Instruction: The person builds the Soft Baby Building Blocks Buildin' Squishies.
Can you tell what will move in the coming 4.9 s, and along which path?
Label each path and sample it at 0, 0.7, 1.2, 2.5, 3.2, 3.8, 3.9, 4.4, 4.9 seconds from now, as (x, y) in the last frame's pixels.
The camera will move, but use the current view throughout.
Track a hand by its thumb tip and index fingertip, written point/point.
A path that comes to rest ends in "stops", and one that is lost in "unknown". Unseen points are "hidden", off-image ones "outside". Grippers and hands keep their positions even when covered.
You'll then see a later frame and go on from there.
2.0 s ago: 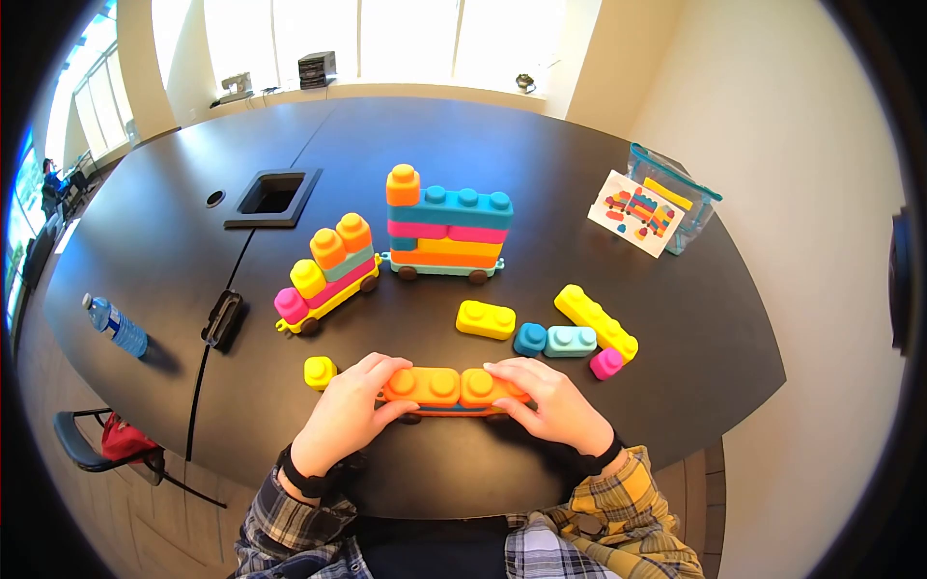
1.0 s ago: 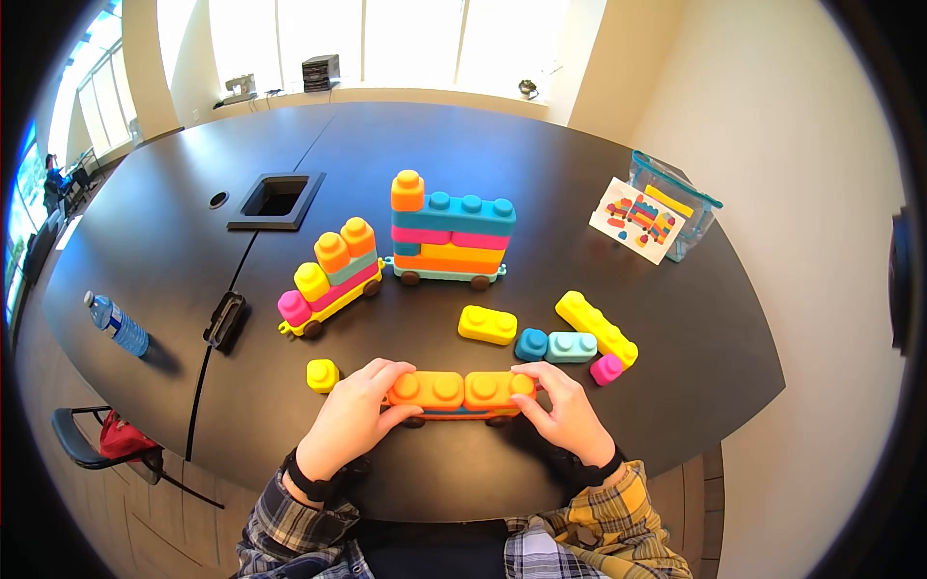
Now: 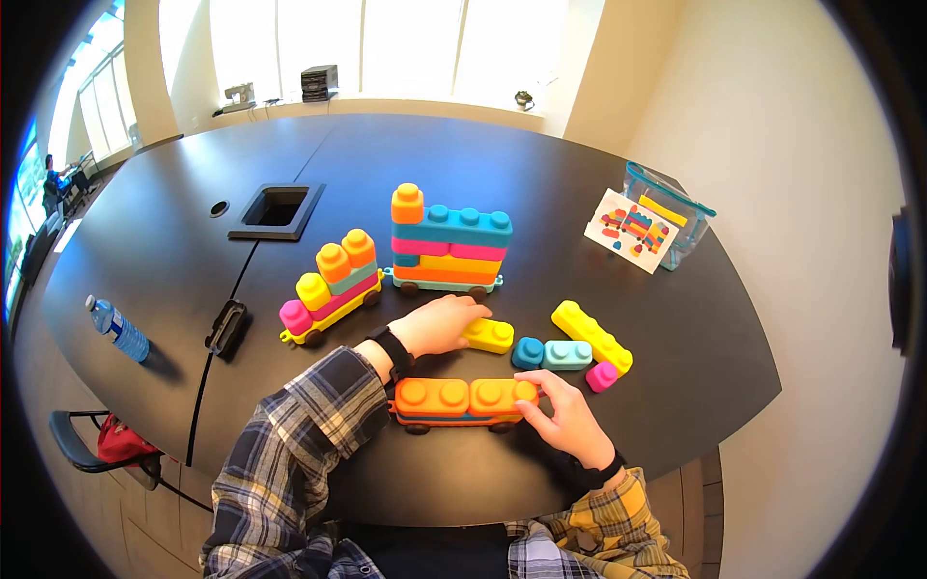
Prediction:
yellow two-stud block: (487, 334) (430, 378) (433, 384) (429, 393) stops
yellow single-stud block: (325, 379) (325, 379) (325, 379) (325, 379) (341, 348) (485, 374) (496, 378) (487, 390) (488, 392)
left hand: (468, 341)/(486, 310) (390, 392)/(417, 357) (395, 405)/(420, 372) (386, 416)/(390, 355) (343, 371)/(337, 324) (440, 401)/(449, 338) (426, 403)/(436, 348) (421, 407)/(427, 370) (420, 408)/(422, 364)
right hand: (517, 400)/(518, 374) (515, 402)/(517, 374) (512, 402)/(514, 374) (513, 403)/(516, 376) (514, 400)/(517, 360) (495, 397)/(491, 344) (507, 396)/(504, 346) (495, 410)/(488, 374) (495, 408)/(487, 375)

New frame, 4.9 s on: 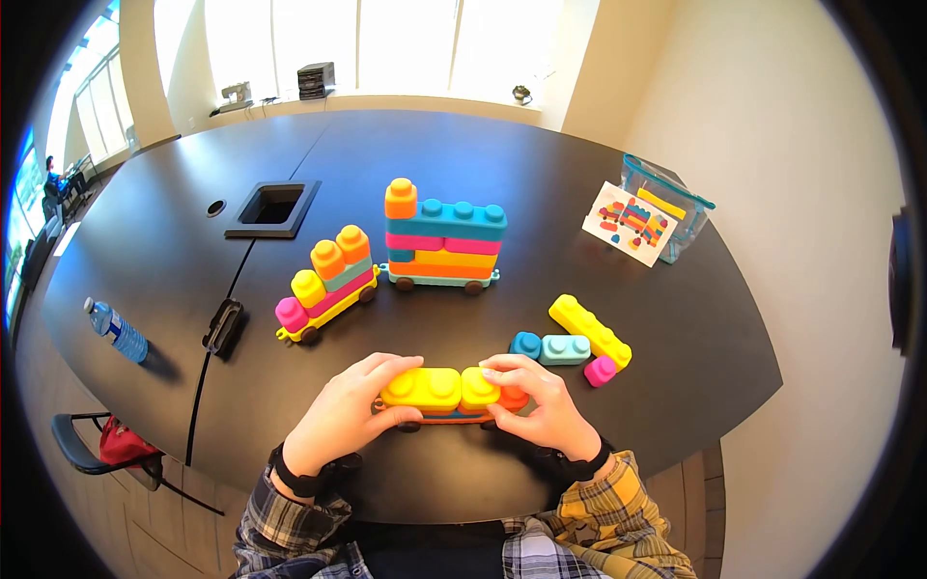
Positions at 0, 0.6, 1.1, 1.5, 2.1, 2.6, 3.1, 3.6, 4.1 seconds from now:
dark teal single-stud block: (524, 346) (524, 347) (522, 379) (523, 383) (515, 398) stops
long yellow four-stud block: (591, 330) (591, 330) (591, 330) (591, 330) (588, 326) (595, 301) (457, 374) (456, 377) (469, 376)
left hand: (415, 405)/(416, 360) (400, 401)/(395, 363) (402, 401)/(398, 363) (403, 402)/(400, 364) (401, 400)/(397, 362) (381, 391)/(373, 334) (384, 374)/(390, 330) (392, 386)/(394, 353) (396, 388)/(398, 353)
right hand: (490, 404)/(482, 370) (528, 354)/(529, 327) (525, 389)/(515, 357) (518, 397)/(510, 364) (595, 341)/(605, 315) (605, 332)/(615, 301) (495, 389)/(484, 341) (494, 392)/(483, 344) (544, 368)/(539, 309)

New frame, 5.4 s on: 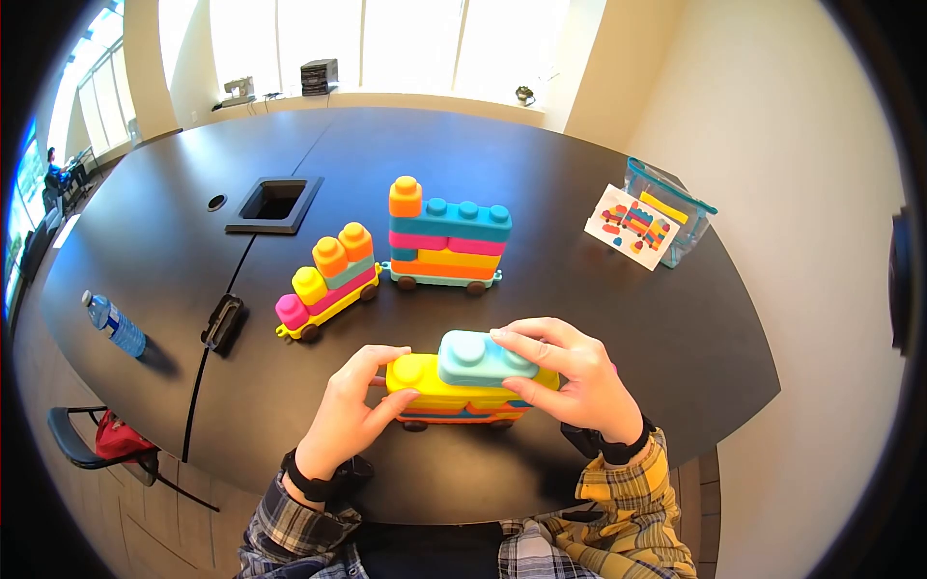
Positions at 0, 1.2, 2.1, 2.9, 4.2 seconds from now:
pink single-stud block: hidden (598, 375) (591, 361) (558, 360) (553, 363)
left hand: (412, 389)/(406, 348) (415, 391)/(406, 351) (417, 391)/(408, 349) (416, 391)/(408, 348) (411, 407)/(407, 376)
right hand: (507, 379)/(491, 331) (575, 380)/(582, 333) (587, 373)/(592, 338) (537, 384)/(558, 326) (517, 413)/(511, 372)

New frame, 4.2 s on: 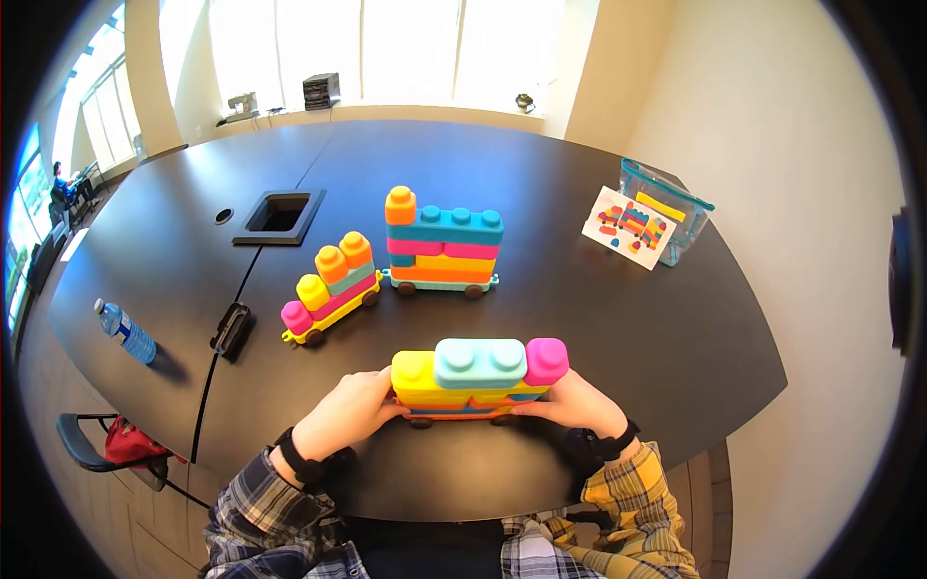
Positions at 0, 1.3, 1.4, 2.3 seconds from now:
orange toy train wagon with blocks: (463, 410) (543, 318) stops
yellow two-stud block: (432, 397) (528, 278) stops
yellow single-stud block: (490, 398) (562, 303) stops
dark teal single-stud block: (524, 397) (585, 320) stops
long yellow four-stud block: (472, 388) (557, 278) stops
light blue two-stud block: (479, 362) (573, 260) stops
pink single-stud block: (545, 360) (610, 289) stops
left hand: (409, 406)/(405, 376) (439, 343)/(436, 316) (366, 362)/(359, 346) (219, 394)/(221, 397)
right hand: (513, 410)/(506, 371) (592, 349)/(612, 321) (613, 362)/(631, 338) (654, 385)/(663, 370)

